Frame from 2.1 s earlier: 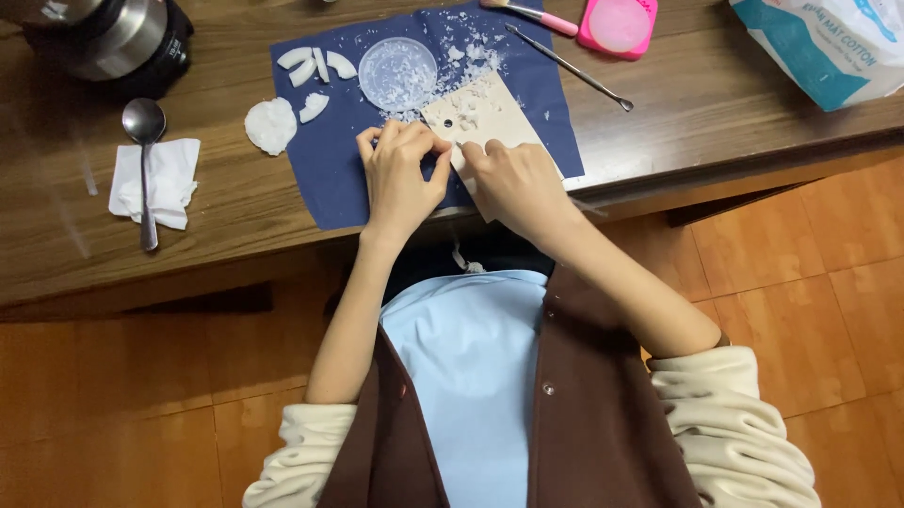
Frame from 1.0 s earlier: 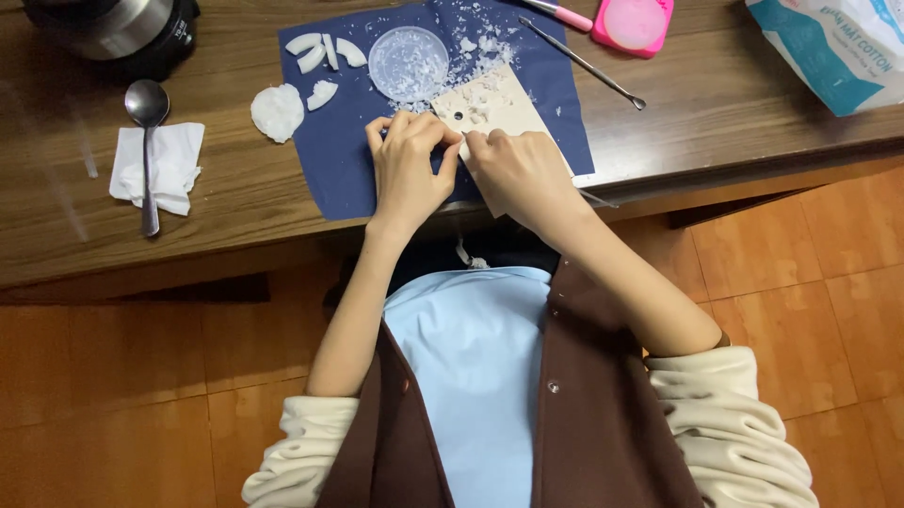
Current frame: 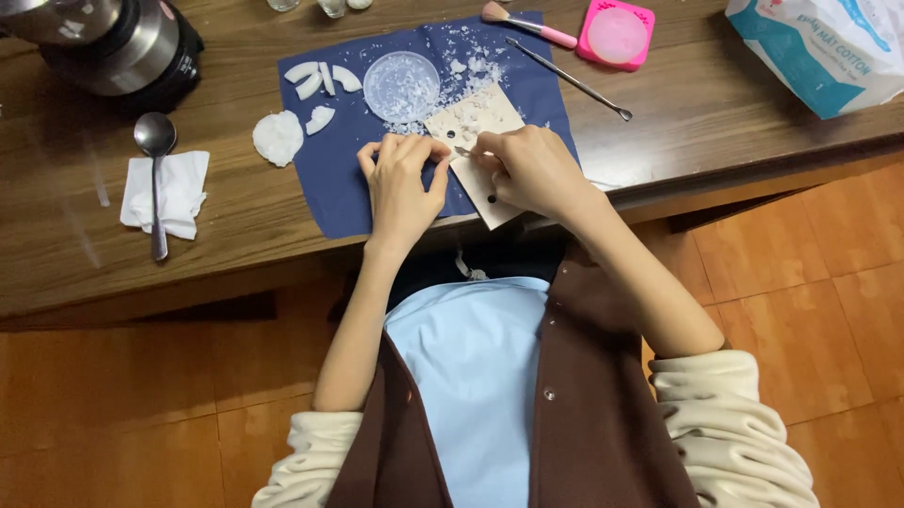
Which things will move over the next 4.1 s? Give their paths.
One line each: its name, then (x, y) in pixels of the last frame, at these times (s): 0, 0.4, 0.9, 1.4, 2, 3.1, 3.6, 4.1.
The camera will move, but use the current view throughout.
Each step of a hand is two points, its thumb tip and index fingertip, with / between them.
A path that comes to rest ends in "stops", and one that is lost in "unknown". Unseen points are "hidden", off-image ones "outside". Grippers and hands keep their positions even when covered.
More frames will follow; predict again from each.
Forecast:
thin metal carving tool: (537, 169) (536, 175) (524, 192) (513, 200) (532, 171) (527, 178) (520, 180) (533, 163)
right hand: (501, 173)/(480, 159) (496, 179)/(470, 157) (484, 179)/(468, 158) (460, 158)/(457, 161) (493, 168)/(467, 151) (487, 189)/(474, 169) (485, 185)/(468, 170) (483, 162)/(470, 149)

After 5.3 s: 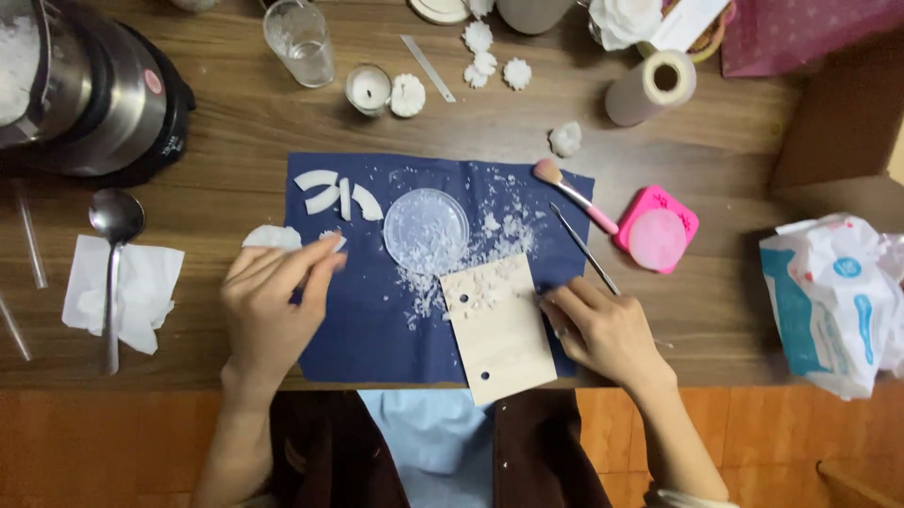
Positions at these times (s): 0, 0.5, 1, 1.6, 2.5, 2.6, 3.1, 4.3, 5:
pink-handled makeup brush: (576, 198) (576, 198) (631, 172) (524, 251) (503, 268) (514, 244) (539, 231) (570, 189) (534, 243)
thin metal carving tool: (607, 319) (624, 304) stops
round white scalloped wax disc: (271, 241) (320, 273) (366, 271) (516, 242) (515, 247) (516, 255) (521, 260) (529, 266) (510, 283)
left hand: (332, 252)/(344, 244) (351, 283)/(316, 223) (383, 292)/(350, 233) (496, 269)/(511, 219) (506, 270)/(509, 209) (507, 269)/(508, 212) (516, 277)/(518, 225) (511, 278)/(529, 235) (533, 331)/(527, 213)
right hand: (557, 307)/(553, 309) (636, 304)/(654, 275) (669, 194)/(696, 217) (569, 292)/(588, 278) (537, 316)/(530, 302) (560, 301)/(551, 286) (582, 290)/(577, 280) (636, 250)/(626, 261) (556, 301)/(552, 293)

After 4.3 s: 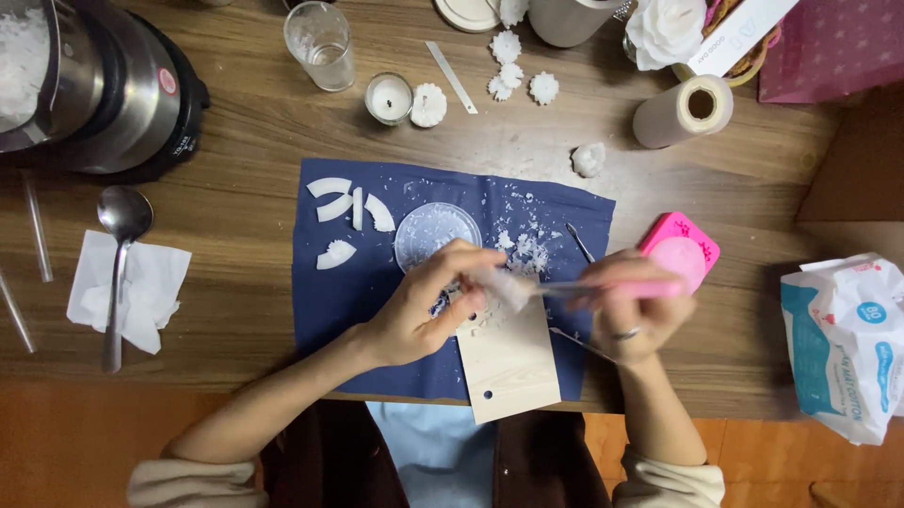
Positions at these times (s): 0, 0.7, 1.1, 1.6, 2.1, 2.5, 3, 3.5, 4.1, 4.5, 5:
pink-handled makeup brush: (593, 288) (538, 317) (518, 343) (518, 350) (522, 349) (548, 304) (546, 322) (541, 320) (550, 308) (536, 319) (551, 278)
round white scalloped wax disc: (499, 286) (479, 305) (463, 273) (475, 287) (477, 290) (461, 287) (326, 13) (319, 29) stops
narrow white wax strip: (357, 209) (357, 209) (357, 209) (357, 209) (357, 209) (357, 209) (357, 209) (357, 209) (366, 207) (470, 272) (468, 277)
left hand: (480, 299)/(503, 257) (498, 356)/(504, 236) (477, 293)/(470, 216) (489, 296)/(489, 238) (491, 305)/(493, 250) (500, 319)/(469, 243) (373, 81)/outside (372, 99)/outside (371, 232)/(365, 194) (478, 302)/(476, 258) (473, 295)/(470, 254)
right hand: (604, 283)/(592, 290) (525, 331)/(521, 320) (521, 359)/(510, 348) (518, 364)/(511, 353) (520, 364)/(510, 353) (547, 329)/(540, 304) (547, 340)/(547, 324) (540, 338)/(550, 331) (543, 321)/(537, 314) (546, 325)/(534, 319) (556, 291)/(542, 285)

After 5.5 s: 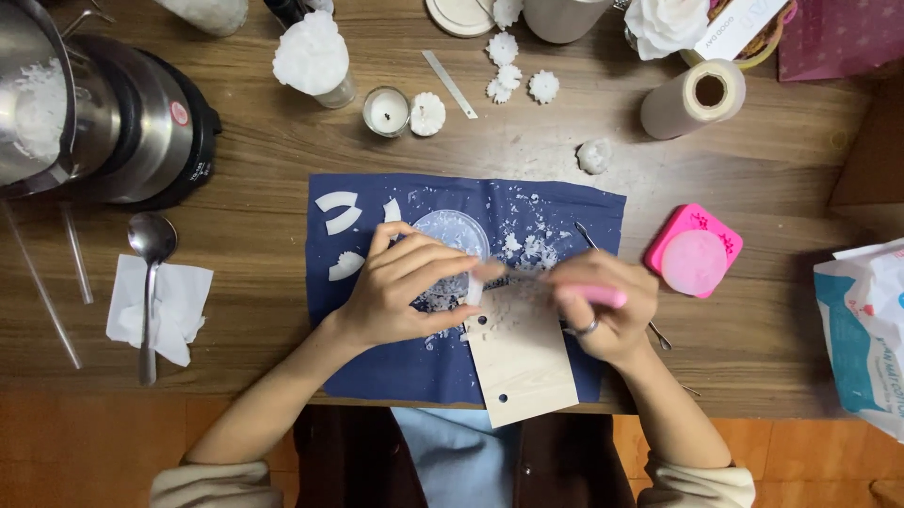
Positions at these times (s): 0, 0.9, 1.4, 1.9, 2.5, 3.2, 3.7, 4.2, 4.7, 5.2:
pink-handled makeup brush: (551, 284) (539, 325) (496, 337) (560, 286) (554, 305) (537, 310) (539, 286) (539, 294) (528, 315) (526, 333)
narrow white wax strip: (475, 288) (463, 273) (462, 277) (428, 250) (300, 61) hidden hidden hidden hidden hidden
curved white wax strip: (343, 220) (343, 220) (343, 220) (343, 220) (343, 220) (359, 229) (474, 257) (462, 265) (478, 275) (477, 273)
left hand: (475, 300)/(477, 264) (463, 286)/(472, 254) (467, 283)/(471, 258) (448, 258)/(428, 234) (320, 75)/(307, 50) (367, 232)/(364, 234) (472, 281)/(488, 227) (469, 286)/(482, 233) (480, 294)/(498, 252) (477, 287)/(496, 249)
right hand: (559, 293)/(544, 289) (540, 329)/(527, 328) (503, 354)/(499, 349) (561, 304)/(554, 296) (555, 320)/(547, 308) (536, 327)/(529, 319) (541, 307)/(533, 294) (543, 312)/(536, 300) (530, 323)/(526, 325) (530, 341)/(524, 338)

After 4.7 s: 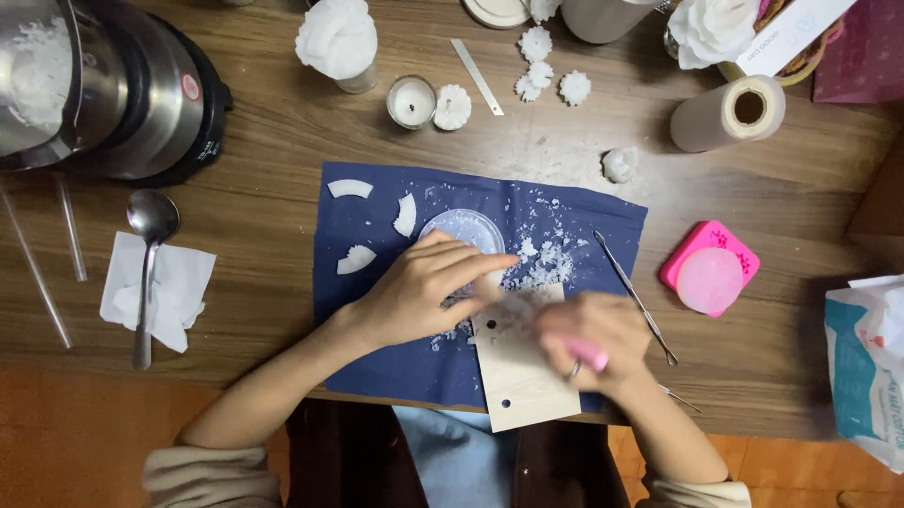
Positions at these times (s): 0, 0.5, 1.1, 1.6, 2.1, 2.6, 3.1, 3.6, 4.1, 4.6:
pink-handled makeup brush: (542, 325) (539, 342) (546, 340) (549, 327) (576, 291) (568, 313) (588, 307) (586, 315) (582, 314) (570, 312)
curved white wax strip: (493, 279) (492, 277) (491, 282) (489, 270) (487, 273) (495, 291) (364, 93) (351, 38) (321, 34) (321, 34)
left hand: (492, 298)/(517, 257) (490, 291)/(515, 255) (490, 296)/(517, 263) (495, 299)/(509, 249) (495, 304)/(507, 248) (493, 312)/(514, 266) (394, 116)/(366, 71) (367, 75)/outside (393, 167)/(402, 126) (406, 242)/(411, 203)
right hand: (545, 334)/(539, 334) (543, 351)/(535, 347) (550, 344)/(546, 343) (552, 339)/(543, 332) (588, 307)/(569, 292) (583, 311)/(563, 312) (607, 309)/(586, 300) (602, 317)/(580, 311) (594, 318)/(574, 313) (577, 315)/(560, 309)

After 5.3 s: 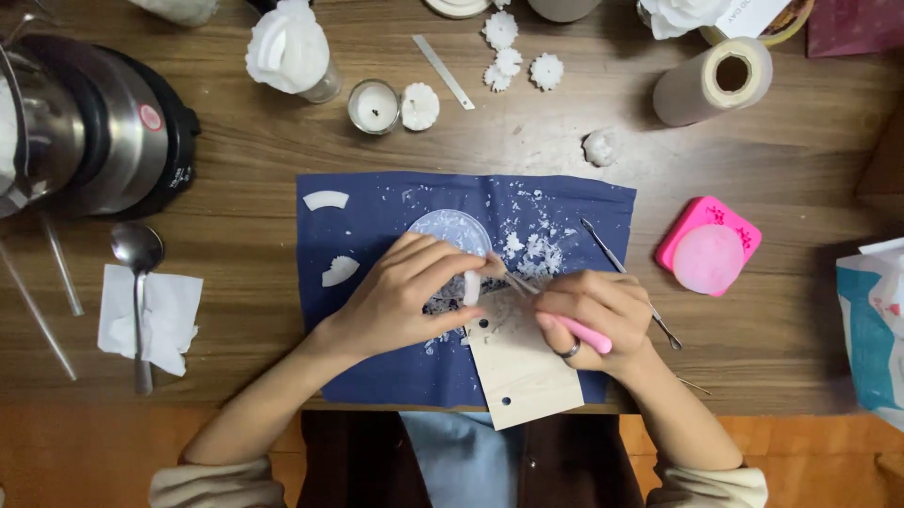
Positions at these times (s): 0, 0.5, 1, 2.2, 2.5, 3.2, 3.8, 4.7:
pink-handled makeup brush: (544, 302) (553, 306) (533, 335) (550, 321) (513, 361) (524, 371) (523, 378) (542, 347)
left hand: (480, 305)/(489, 264) (481, 310)/(494, 273) (476, 307)/(490, 265) (482, 309)/(494, 275) (482, 311)/(490, 275) (480, 331)/(479, 284) (475, 332)/(483, 283) (474, 339)/(502, 269)
right hand: (538, 314)/(535, 313) (550, 315)/(541, 313) (534, 340)/(527, 345) (541, 331)/(539, 327) (511, 369)/(509, 367) (529, 380)/(517, 375) (533, 390)/(511, 378) (553, 357)/(536, 355)

